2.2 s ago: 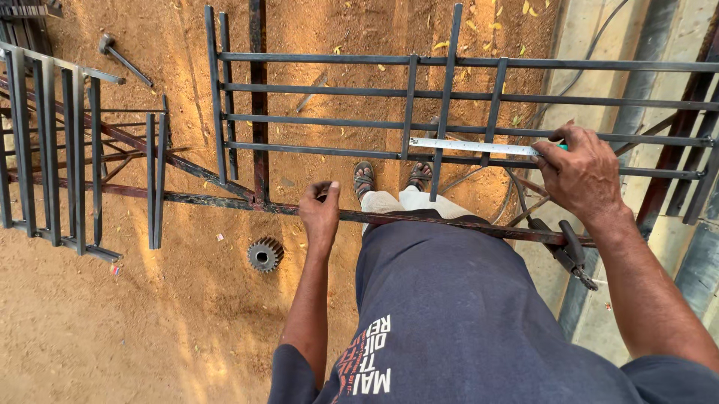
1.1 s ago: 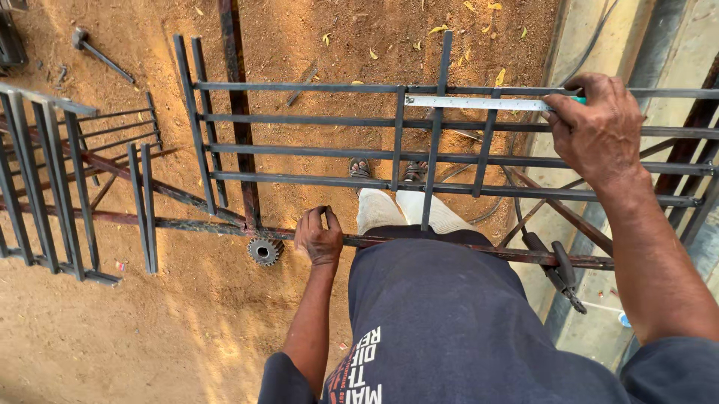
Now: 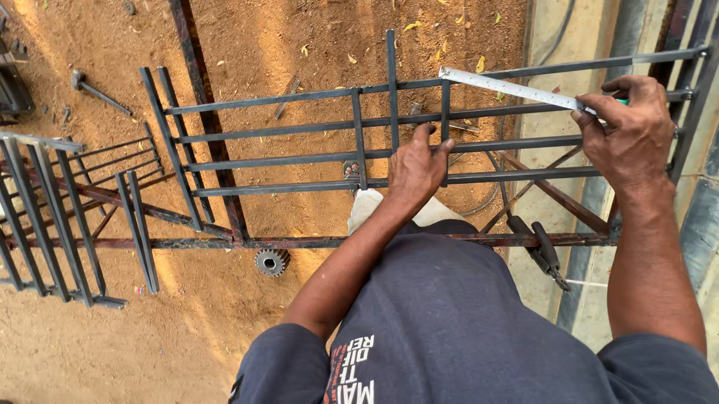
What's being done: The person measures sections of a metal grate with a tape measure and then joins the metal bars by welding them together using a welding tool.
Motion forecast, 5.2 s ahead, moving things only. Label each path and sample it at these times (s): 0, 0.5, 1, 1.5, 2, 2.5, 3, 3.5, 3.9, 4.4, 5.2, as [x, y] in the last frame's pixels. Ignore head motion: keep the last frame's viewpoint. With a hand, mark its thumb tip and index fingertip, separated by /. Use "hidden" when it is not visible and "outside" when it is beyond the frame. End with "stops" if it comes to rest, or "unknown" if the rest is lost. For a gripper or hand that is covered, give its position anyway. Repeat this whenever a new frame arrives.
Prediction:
tape measure: [616, 103] [589, 90] [576, 82] [574, 79] [575, 78] [570, 74] [570, 71] stops
short square metal bar: [445, 131] [452, 124] [442, 132] [437, 131] [435, 131] [434, 130] [434, 127] stops
left hand: [450, 143]/[430, 131] [455, 139]/[448, 129] [447, 145]/[439, 131] [441, 144]/[433, 128] [440, 144]/[431, 128] [439, 139]/[432, 126] stops
right hand: [581, 117]/[585, 108] [559, 107]/[560, 98] [552, 102]/[551, 94] [554, 95]/[550, 91] [550, 98]/[548, 91] [545, 92]/[546, 87] [546, 90]/[543, 80] [545, 90]/[543, 77] [547, 87]/[543, 75] stops

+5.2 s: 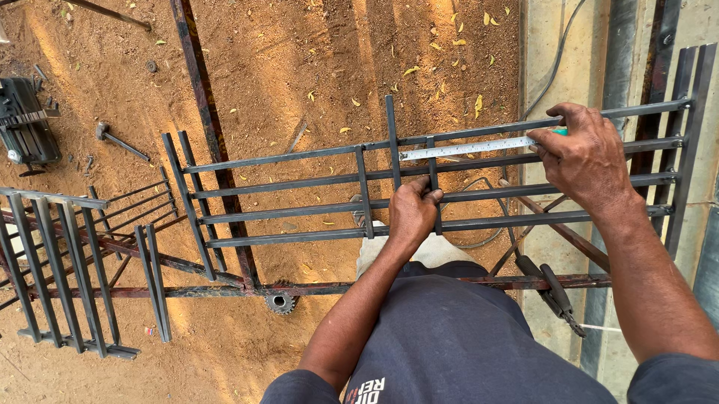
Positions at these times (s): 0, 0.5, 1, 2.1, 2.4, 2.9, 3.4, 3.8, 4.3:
tape measure: [557, 132] [556, 133] [558, 133] [556, 219] stops
right hand: [539, 149]/[534, 139] [538, 150]/[534, 140] [538, 149]/[533, 142] [534, 239]/[529, 225] stops

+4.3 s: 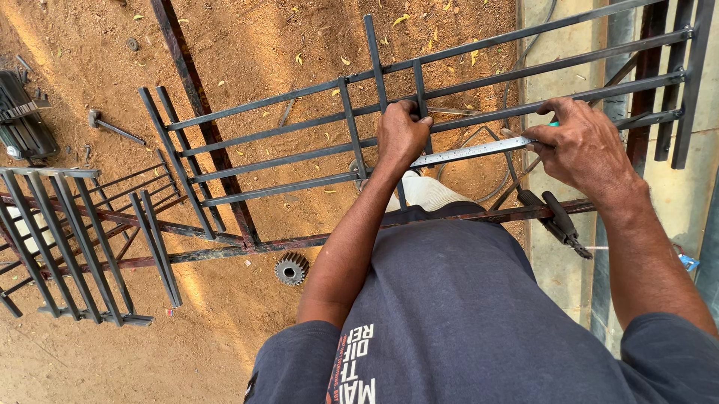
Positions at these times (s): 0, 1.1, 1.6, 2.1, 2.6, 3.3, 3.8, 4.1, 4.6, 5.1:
tape measure: [553, 126] [552, 124] [552, 122] [554, 122] [617, 50] [559, 24] [558, 16] [558, 16] stops
right hand: [532, 148]/[525, 137] [530, 147]/[525, 135] [533, 145]/[525, 134] [536, 148]/[529, 137] [585, 73]/[590, 73] [542, 51]/[534, 44] [539, 43]/[535, 36] [538, 44]/[534, 36] [536, 48]/[531, 38] [536, 50]/[530, 39]

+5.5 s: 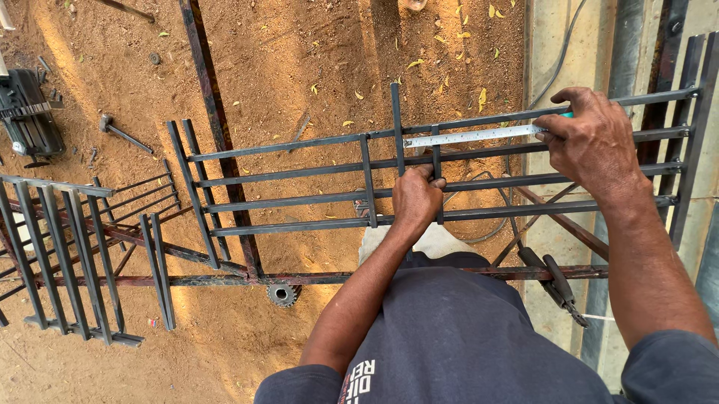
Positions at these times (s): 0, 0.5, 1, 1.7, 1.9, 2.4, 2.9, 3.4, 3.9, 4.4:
tape measure: [565, 116] [565, 116] [565, 116] [571, 118] [617, 149] [564, 200] [556, 198] stops
right hand: [544, 138]/[540, 127] [545, 138]/[540, 128] [544, 138]/[539, 127] [547, 137]/[547, 131] [586, 172]/[581, 162] [542, 222]/[536, 209] [536, 218]/[530, 205] stops

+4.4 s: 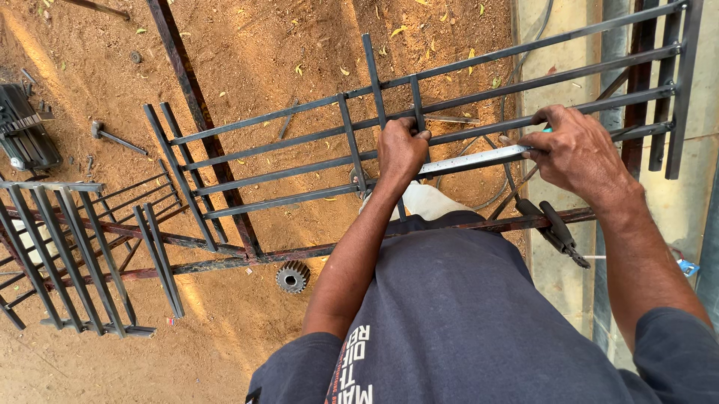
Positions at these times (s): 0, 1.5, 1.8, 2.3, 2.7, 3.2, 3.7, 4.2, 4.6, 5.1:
tape measure: [546, 132] [553, 43] [553, 36] [557, 41] [487, 176] [407, 214] [314, 253] [245, 263] stops
short square metal bar: [421, 125] [425, 121] [426, 121] [425, 121] [423, 125] [422, 131] [422, 123] [420, 124] [402, 136] [405, 134]
black welding electrode holder: [552, 228] [552, 228] [552, 228] [552, 228] [552, 228] [552, 228] [552, 228] [552, 228] [552, 228] [528, 230]
left hand: [427, 135]/[420, 127] [431, 130]/[421, 121] [431, 130]/[424, 123] [430, 129]/[422, 121] [429, 133]/[420, 127] [430, 136]/[417, 129] [417, 114]/[421, 116] [424, 109]/[416, 108] [403, 140]/[395, 135] [407, 138]/[396, 137]
right hand: [530, 154]/[519, 143] [534, 64]/[531, 61] [536, 63]/[530, 52] [543, 56]/[536, 46] [467, 189]/[470, 166] [396, 228]/[399, 199] [312, 266]/[306, 243] [241, 272]/[243, 254] [331, 254]/[334, 247] [527, 222]/[538, 229]

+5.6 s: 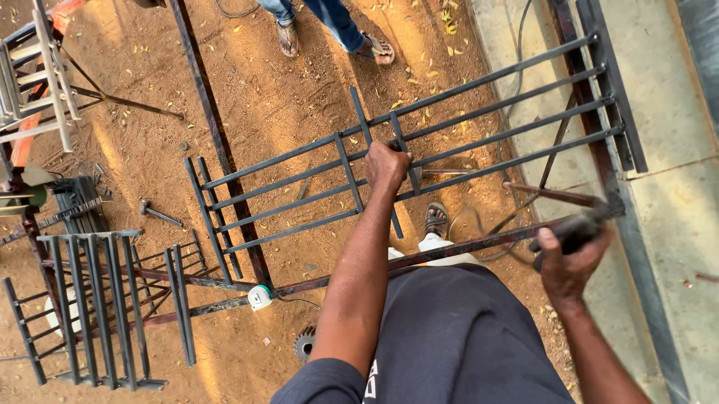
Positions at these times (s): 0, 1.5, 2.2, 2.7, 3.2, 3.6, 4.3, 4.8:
black welding electrode holder: [573, 235] [430, 156] [430, 155] [429, 155] [428, 155] [428, 153] [448, 149] [428, 255]
right hand: [548, 228]/[587, 211] [414, 184]/[449, 124] [414, 179]/[450, 119] [413, 181]/[447, 121] [410, 181]/[446, 123] [412, 181]/[446, 121] [425, 171]/[455, 129] [423, 268]/[443, 240]

